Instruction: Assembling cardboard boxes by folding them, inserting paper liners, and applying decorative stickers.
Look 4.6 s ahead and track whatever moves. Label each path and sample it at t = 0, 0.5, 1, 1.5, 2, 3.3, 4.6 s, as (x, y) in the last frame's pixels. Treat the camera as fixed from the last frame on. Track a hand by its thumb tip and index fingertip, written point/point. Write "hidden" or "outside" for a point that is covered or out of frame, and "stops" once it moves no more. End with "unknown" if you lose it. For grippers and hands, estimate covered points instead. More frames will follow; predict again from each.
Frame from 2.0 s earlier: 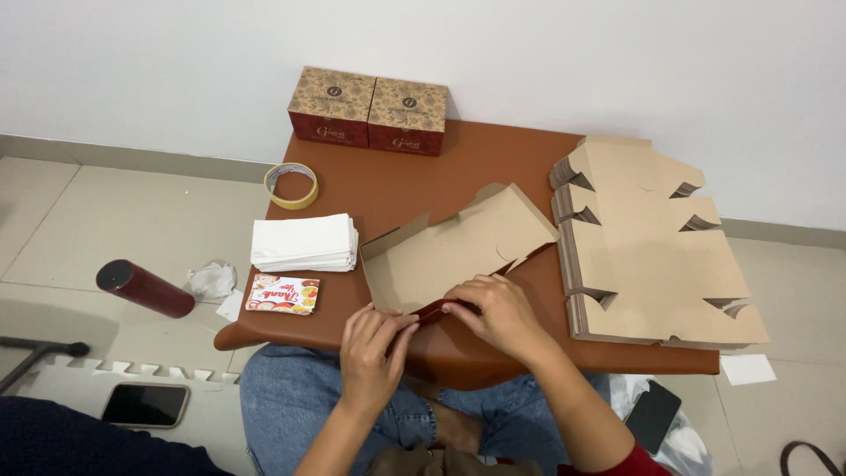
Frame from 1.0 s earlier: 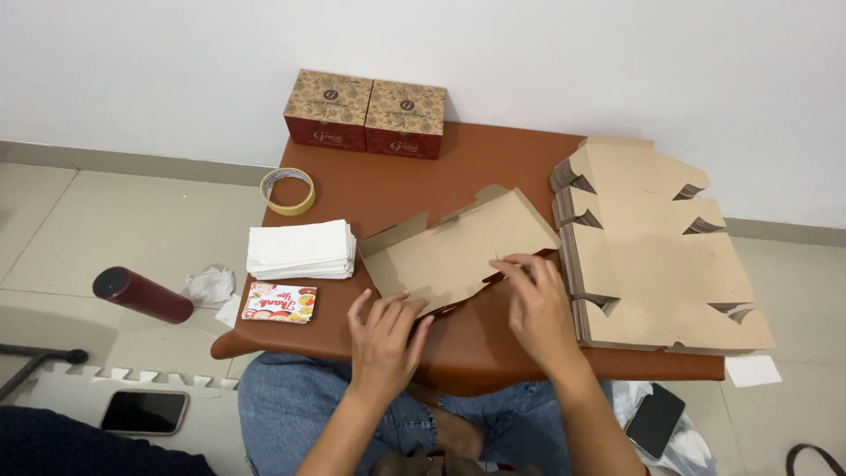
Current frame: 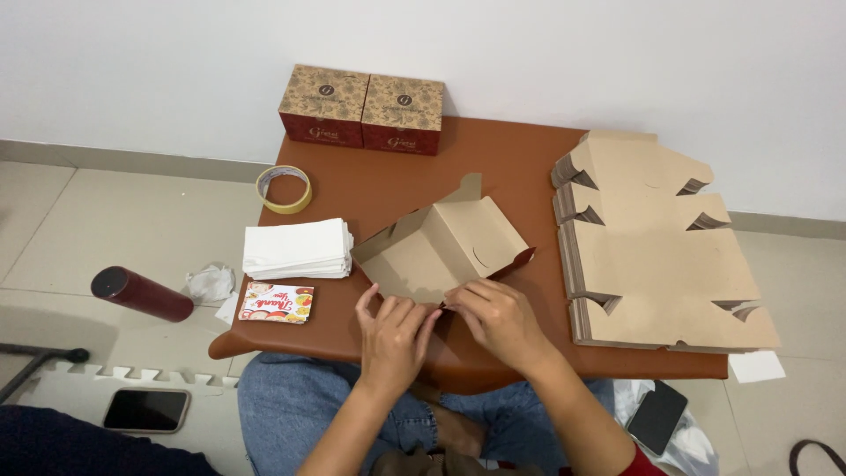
kraft and red cardboard box: (442, 251) (431, 252) (462, 263) (472, 261) (466, 261) (469, 259) (468, 250)
left hand: (434, 312)/(430, 312) (441, 321)/(441, 317) (385, 297)/(405, 283) (412, 244)/(419, 250) (417, 263)/(422, 265) (421, 311)/(421, 287) (305, 261)/(305, 242)
right hand: (456, 305)/(454, 299) (464, 316)/(448, 309) (515, 283)/(498, 268) (443, 304)/(440, 288) (448, 306)/(445, 286) (513, 319)/(508, 298) (338, 255)/(330, 245)

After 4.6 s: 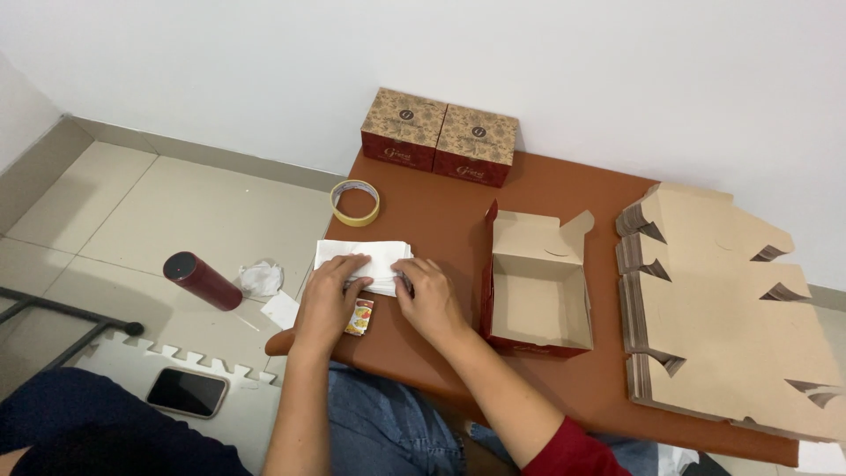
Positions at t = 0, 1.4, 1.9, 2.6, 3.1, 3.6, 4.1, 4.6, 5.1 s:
white paper liner: (364, 262) (532, 309) (521, 306) (524, 310) (521, 302) stops
colorful thank-you card: (356, 316) (356, 316) (356, 316) (356, 316) (356, 316) (319, 317) (325, 320) (481, 342) (546, 312)
left hand: (367, 283)/(368, 264) (492, 296)/(505, 297) (490, 301)/(494, 295) (503, 298)/(515, 294) (306, 336)/(280, 302) (330, 342)/(285, 304) (327, 339)/(285, 304) (425, 355)/(429, 340) (522, 317)/(526, 321)
right hand: (399, 281)/(392, 270) (571, 296)/(560, 305) (549, 292)/(543, 296) (552, 296)/(544, 297) (340, 340)/(341, 302) (339, 337)/(343, 307) (355, 318)/(352, 307) (513, 359)/(510, 348) (574, 329)/(567, 330)

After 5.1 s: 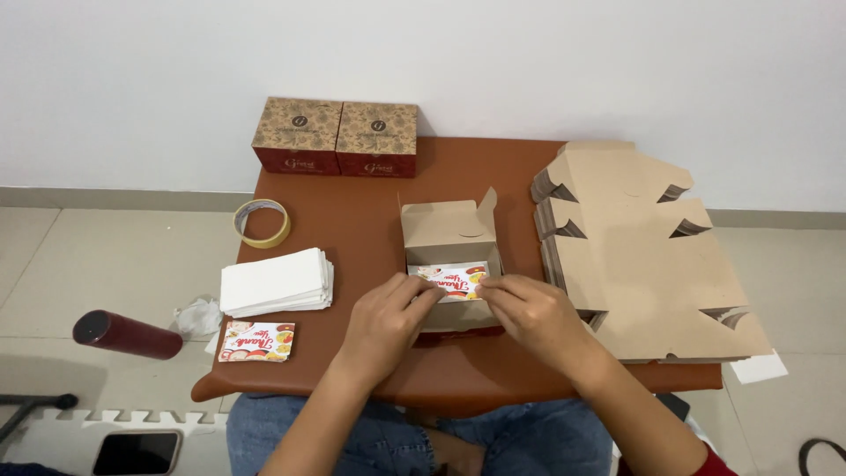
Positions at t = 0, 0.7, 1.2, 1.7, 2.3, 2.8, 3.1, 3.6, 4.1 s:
kraft and red cardboard box: (452, 271) (452, 271) (453, 274) (460, 286) (459, 292) (460, 293) stops
colorful thank-you card: (448, 282) (451, 301) (450, 309) (450, 309) (450, 309) (450, 309) (450, 309) (450, 309) hidden
left hand: (434, 291)/(439, 294) (427, 300)/(425, 307) (410, 207)/(379, 179) (394, 276)/(387, 231) (407, 311)/(397, 261) (406, 314)/(403, 264) (407, 316)/(411, 264) (408, 315)/(411, 265) (411, 325)/(413, 270)
right hand: (489, 292)/(482, 294) (475, 297)/(476, 304) (488, 193)/(491, 181) (526, 275)/(529, 238) (513, 293)/(501, 252) (519, 295)/(502, 258) (515, 305)/(501, 267) (522, 289)/(507, 257) (517, 320)/(505, 278)

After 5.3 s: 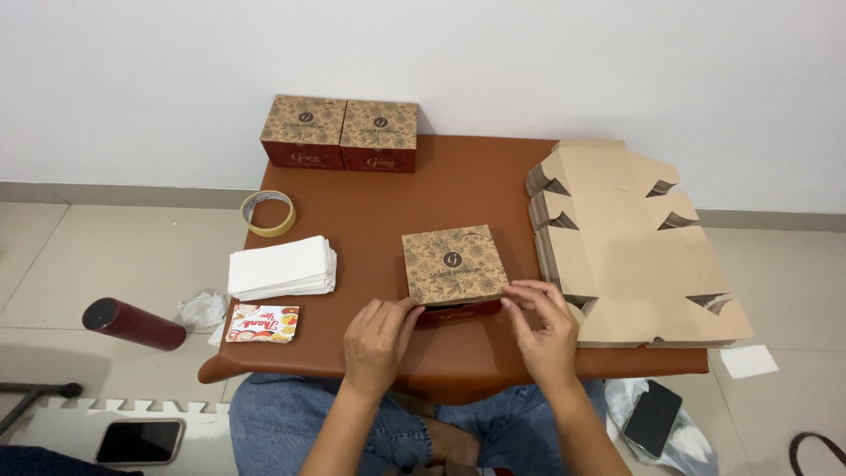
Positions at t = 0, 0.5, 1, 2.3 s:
kraft and red cardboard box: (455, 274) (457, 274) (457, 275) (463, 168)
left hand: (416, 306)/(413, 301) (417, 312)/(416, 303) (418, 314)/(419, 306) (416, 268)/(424, 251)
right hand: (505, 304)/(505, 289) (512, 304)/(508, 291) (511, 310)/(507, 294) (493, 196)/(489, 191)

